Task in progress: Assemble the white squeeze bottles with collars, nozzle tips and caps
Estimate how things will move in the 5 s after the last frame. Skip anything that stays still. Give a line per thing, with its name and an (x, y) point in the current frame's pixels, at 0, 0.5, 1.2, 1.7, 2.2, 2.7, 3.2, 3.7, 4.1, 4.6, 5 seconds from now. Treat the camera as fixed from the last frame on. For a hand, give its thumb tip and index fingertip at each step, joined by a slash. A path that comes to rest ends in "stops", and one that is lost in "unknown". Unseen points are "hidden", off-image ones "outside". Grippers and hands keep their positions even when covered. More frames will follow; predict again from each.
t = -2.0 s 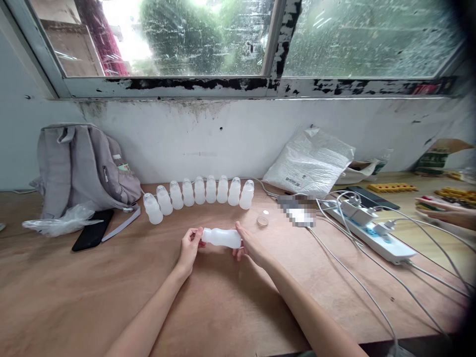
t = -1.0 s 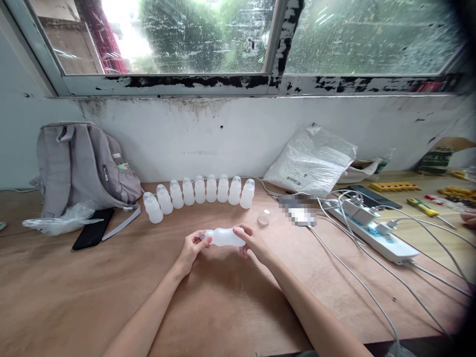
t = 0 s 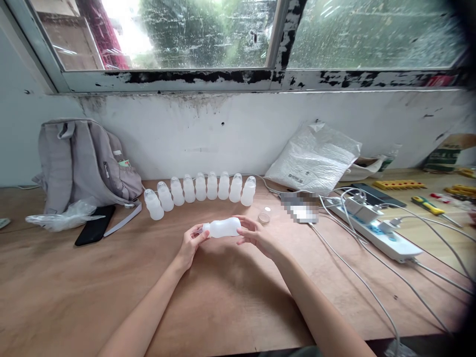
white squeeze bottle with collar and nozzle: (224, 228) (224, 230) (224, 234) (225, 235) (216, 232) (206, 237) (209, 244) (212, 246) (217, 246) (215, 243) (213, 242)
clear dome cap: (264, 216) (264, 216) (264, 216) (264, 216) (264, 216) (264, 216) (254, 215) (238, 218) (243, 222) (237, 233) (236, 235)
left hand: (209, 232)/(210, 225) (209, 231)/(211, 225) (209, 231)/(213, 229) (210, 235)/(211, 229) (199, 224)/(200, 219) (205, 233)/(202, 221) (210, 242)/(211, 225) (218, 251)/(215, 221) (218, 251)/(222, 233) (216, 244)/(219, 232) (216, 243)/(218, 234)
right hand: (237, 229)/(232, 220) (236, 228)/(232, 219) (231, 228)/(232, 231) (234, 226)/(233, 233) (228, 225)/(218, 240) (251, 214)/(250, 216) (258, 212)/(257, 211) (248, 215)/(246, 218) (253, 214)/(254, 223) (241, 221)/(248, 232) (240, 223)/(248, 236)

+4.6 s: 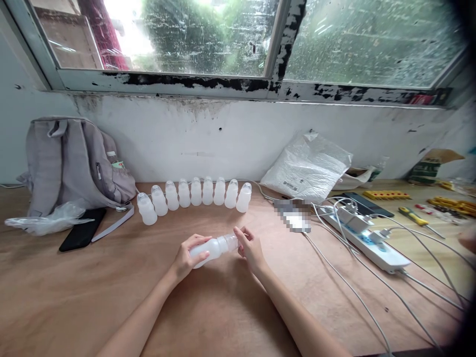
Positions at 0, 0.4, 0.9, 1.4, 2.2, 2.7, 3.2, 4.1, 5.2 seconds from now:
white squeeze bottle with collar and nozzle: (208, 252) (206, 252) (204, 258) (210, 260) (227, 231) (264, 211) (258, 202) stops
clear dome cap: (231, 242) (231, 244) (225, 256) (231, 257) (237, 217) (269, 203) (262, 192) stops
left hand: (209, 252)/(213, 240) (209, 252)/(213, 242) (202, 246)/(209, 248) (203, 247)/(211, 254) (208, 246)/(209, 238) (210, 255)/(210, 239) (212, 254)/(211, 240) (207, 247)/(197, 233) unknown
right hand: (236, 228)/(242, 240) (235, 230)/(243, 244) (227, 241)/(224, 254) (232, 244)/(231, 259) (220, 240)/(221, 232) (256, 217)/(262, 213) (252, 210)/(256, 208) (230, 241)/(231, 229) (224, 243)/(219, 243)

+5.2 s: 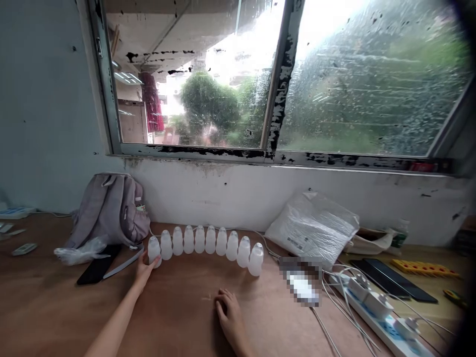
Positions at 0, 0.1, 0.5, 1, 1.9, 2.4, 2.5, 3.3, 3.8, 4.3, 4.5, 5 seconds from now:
white squeeze bottle: (154, 253) (154, 253) (138, 264) (199, 298) (209, 303) (196, 305) (193, 295) (190, 289) (201, 303) (201, 319) (196, 311) (194, 306)
clear dome cap: (153, 241) (153, 241) (134, 246) (212, 281) (225, 292) (250, 286) (244, 287) (250, 280) stops
white screw collar: hidden hidden (135, 253) (208, 286) (219, 296) (206, 285) (199, 275) (196, 270) (211, 291) (212, 297) (210, 287) (209, 289)
clear nozzle tip: hidden hidden hidden hidden hidden (211, 277) (203, 266) (199, 261) (216, 287) (221, 288) (217, 278) (216, 284)
right hand: (218, 301)/(213, 299) (220, 297)/(216, 300) (220, 290)/(217, 293) (227, 288)/(220, 278) (220, 292)/(217, 287) (241, 282)/(248, 276) (237, 285)/(247, 278) (246, 280)/(252, 273) (211, 284)/(210, 275) (210, 290)/(209, 293) (213, 291)/(207, 278) (216, 281)/(215, 288)

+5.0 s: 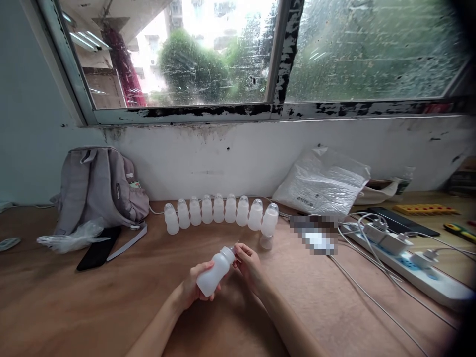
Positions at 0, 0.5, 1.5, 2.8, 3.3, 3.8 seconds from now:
white squeeze bottle: (213, 274) (213, 276) (157, 236) (158, 232) stops
white screw collar: (228, 255) (229, 255) (233, 257) (226, 264) (218, 261) (219, 264)
clear nozzle tip: (235, 249) (236, 250) (242, 259) (233, 264) (224, 261) (224, 263)
left hand: (211, 260)/(224, 274) (211, 259)/(225, 277) (164, 239)/(156, 232) (222, 273)/(227, 256) (216, 269)/(221, 255) (218, 272)/(221, 258)
right hand: (236, 246)/(235, 253) (237, 249)/(232, 245) (240, 245)/(237, 241) (231, 255)/(230, 258) (221, 260)/(221, 257) (221, 258)/(223, 260)

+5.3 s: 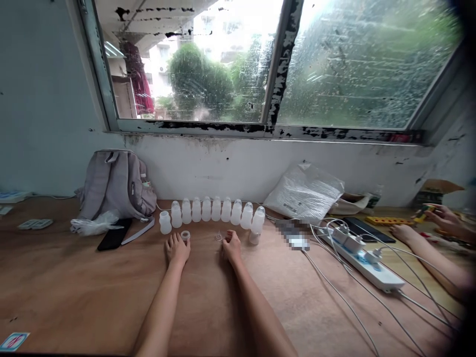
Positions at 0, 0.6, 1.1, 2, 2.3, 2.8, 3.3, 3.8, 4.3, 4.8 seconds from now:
white squeeze bottle: (176, 215) (176, 215) (176, 212) (217, 261) (218, 264) (220, 258) (225, 256) (221, 260) (204, 245) (205, 245)
clear dome cap: (176, 205) (176, 205) (185, 216) (206, 240) (209, 242) (223, 237) (234, 242) (240, 241) (242, 244) (244, 238)
white collar with clear nozzle tip: hidden hidden hidden (210, 247) (212, 249) (222, 244) (232, 247) (233, 249) (207, 230) (207, 231)
left hand: (187, 239)/(179, 233) (188, 241)/(186, 235) (181, 209)/(181, 202) (203, 239)/(201, 231) (217, 250)/(205, 234) (225, 264)/(218, 235) (228, 265)/(225, 255) (217, 250)/(229, 262) (202, 241)/(212, 241) (205, 243)/(212, 244)
right hand: (226, 240)/(225, 230) (213, 247)/(220, 235) (221, 250)/(223, 240) (227, 245)/(223, 250) (218, 249)/(216, 257) (227, 243)/(221, 243) (236, 239)/(231, 239) (247, 237)/(239, 235) (238, 245)/(242, 237) (239, 243)/(237, 245)

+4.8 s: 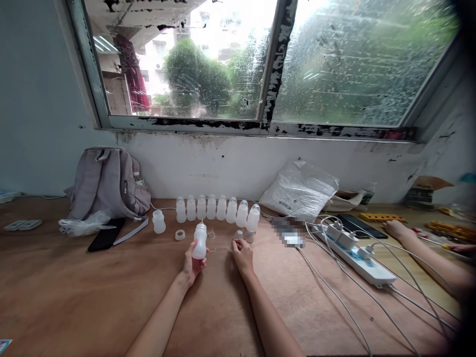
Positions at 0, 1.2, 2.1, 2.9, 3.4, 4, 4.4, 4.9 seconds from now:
white squeeze bottle: (199, 243) (221, 260) (217, 255) (198, 240) (199, 243) (172, 210) (169, 218) (169, 219)
white collar with clear nozzle tip: (201, 229) (230, 249) (230, 242) (227, 242) (223, 244) (217, 250) stops
left hand: (198, 241)/(206, 242) (226, 268)/(223, 265) (207, 243)/(226, 259) (204, 245)/(197, 236) (205, 245)/(197, 229) (176, 210)/(172, 200) (171, 210)/(168, 207) (175, 202)/(172, 195)
right hand: (233, 241)/(231, 243) (228, 244)/(225, 243) (238, 236)/(236, 239) (234, 238)/(234, 235) (231, 239)/(229, 237) (223, 243)/(221, 242) stops

